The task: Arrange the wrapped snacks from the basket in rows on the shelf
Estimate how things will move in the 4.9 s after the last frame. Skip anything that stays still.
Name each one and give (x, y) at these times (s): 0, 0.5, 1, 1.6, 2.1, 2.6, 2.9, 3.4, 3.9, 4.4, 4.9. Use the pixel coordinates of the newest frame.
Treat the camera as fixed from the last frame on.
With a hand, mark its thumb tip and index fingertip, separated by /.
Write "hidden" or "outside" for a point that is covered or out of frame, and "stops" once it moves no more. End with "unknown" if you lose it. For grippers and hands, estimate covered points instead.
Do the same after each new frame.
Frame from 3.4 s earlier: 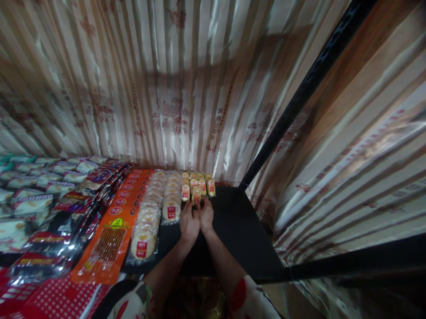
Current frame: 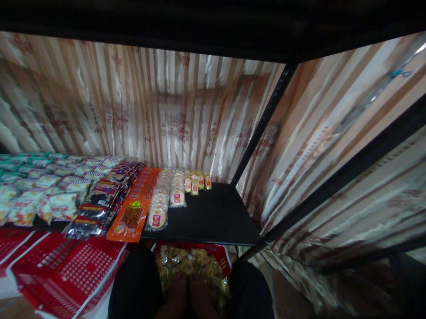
small yellow wrapped snack: hidden hidden hidden hidden (186, 266) (189, 256) (193, 255) (195, 250) (201, 241) (205, 228) (206, 218)
left hand: (184, 284)/(190, 278) (185, 285)/(189, 277) (183, 281)/(189, 276) (185, 276)/(185, 267) (183, 267)/(186, 262) (187, 262)/(190, 261) (190, 262)/(192, 258) (194, 257)/(186, 241) (200, 249)/(197, 239) (202, 235)/(202, 228) (202, 225)/(203, 217)

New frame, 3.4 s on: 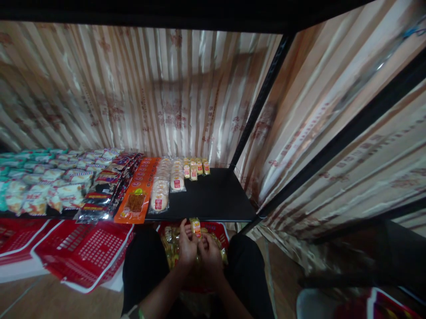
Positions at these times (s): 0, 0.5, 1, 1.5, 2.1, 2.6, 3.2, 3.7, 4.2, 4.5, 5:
small yellow wrapped snack: (196, 228) (200, 220) (204, 209) (205, 201) (205, 193) (205, 186) (204, 181) (203, 176) (202, 173) stops
left hand: (194, 233)/(187, 220) (200, 226)/(197, 218) (201, 214)/(201, 208) (202, 205)/(202, 199) (201, 197)/(203, 189) (202, 192)/(204, 185) (203, 185)/(204, 180) (203, 179)/(204, 175) stops
right hand: (202, 240)/(200, 235) (205, 228)/(203, 224) (206, 215)/(205, 212) (208, 205)/(208, 203) (208, 196)/(208, 193) (208, 187)/(209, 185) (207, 181)/(209, 178) (206, 176)/(208, 174) (205, 174)/(205, 172) (204, 174)/(204, 173) (204, 178)/(204, 172)

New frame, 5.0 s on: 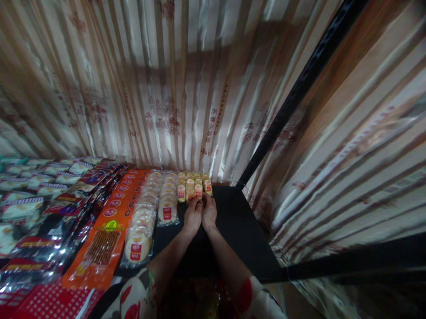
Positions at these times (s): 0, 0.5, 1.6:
left hand: (200, 204)/(200, 198) (199, 206)/(200, 199) (199, 249)/(203, 245)
right hand: (204, 203)/(203, 194) (204, 206)/(203, 197) (203, 251)/(197, 242)

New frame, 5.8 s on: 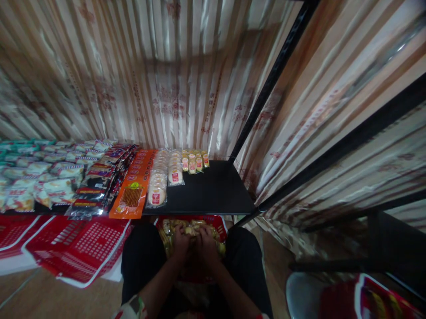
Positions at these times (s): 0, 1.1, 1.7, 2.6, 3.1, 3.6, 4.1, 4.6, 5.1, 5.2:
small yellow wrapped snack: (192, 230) (200, 222) (204, 221) (206, 216) (208, 207) (210, 196) (214, 187) (213, 178) (212, 170) (212, 169)
left hand: (189, 234)/(186, 224) (196, 224)/(193, 216) (198, 215)/(197, 215) (203, 215)/(201, 209) (209, 206)/(205, 204) (213, 194)/(210, 192) (214, 189)/(212, 185) (212, 183)/(211, 178) (209, 180)/(210, 172) (209, 179)/(210, 171)
right hand: (201, 235)/(194, 230) (212, 228)/(206, 217) (213, 225)/(209, 217) (214, 220)/(209, 217) (214, 213)/(210, 210) (215, 203)/(211, 199) (214, 194)/(214, 189) (214, 184)/(214, 180) (213, 175)/(213, 172) (213, 173)/(213, 171)

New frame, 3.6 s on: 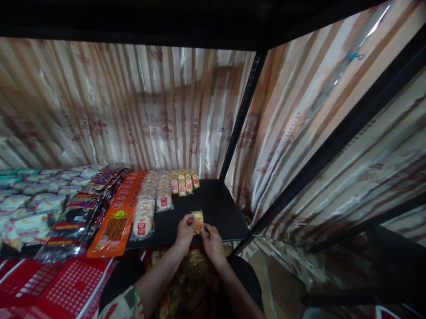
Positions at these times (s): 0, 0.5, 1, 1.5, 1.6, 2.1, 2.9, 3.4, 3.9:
small yellow wrapped snack: (198, 222) (202, 212) (202, 201) (201, 192) (201, 191) (199, 187) stops
left hand: (200, 219)/(197, 217) (202, 213)/(201, 209) (201, 206)/(199, 200) (198, 202)/(199, 194) (198, 202)/(199, 193) (196, 200)/(196, 191) stops
right hand: (203, 229)/(200, 225) (203, 218)/(203, 213) (203, 206)/(203, 202) (202, 196)/(202, 193) (202, 195)/(202, 191) (201, 191)/(200, 188) (200, 189)/(201, 184) stops

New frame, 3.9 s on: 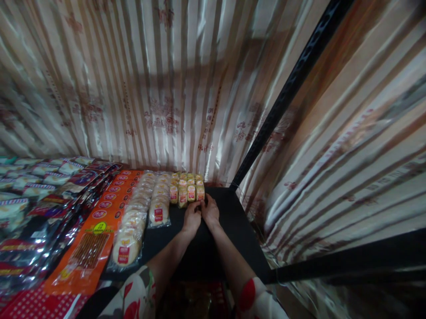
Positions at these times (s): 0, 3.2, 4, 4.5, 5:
small yellow wrapped snack: hidden (179, 314) outside outside (186, 299)
left hand: (198, 213)/(201, 202) outside outside/(177, 305) (176, 308)/(177, 294) (185, 288)/(188, 275)
right hand: (204, 201)/(205, 194) (183, 312)/(182, 298) (194, 312)/(191, 315) outside/(191, 317) (191, 309)/(187, 293)

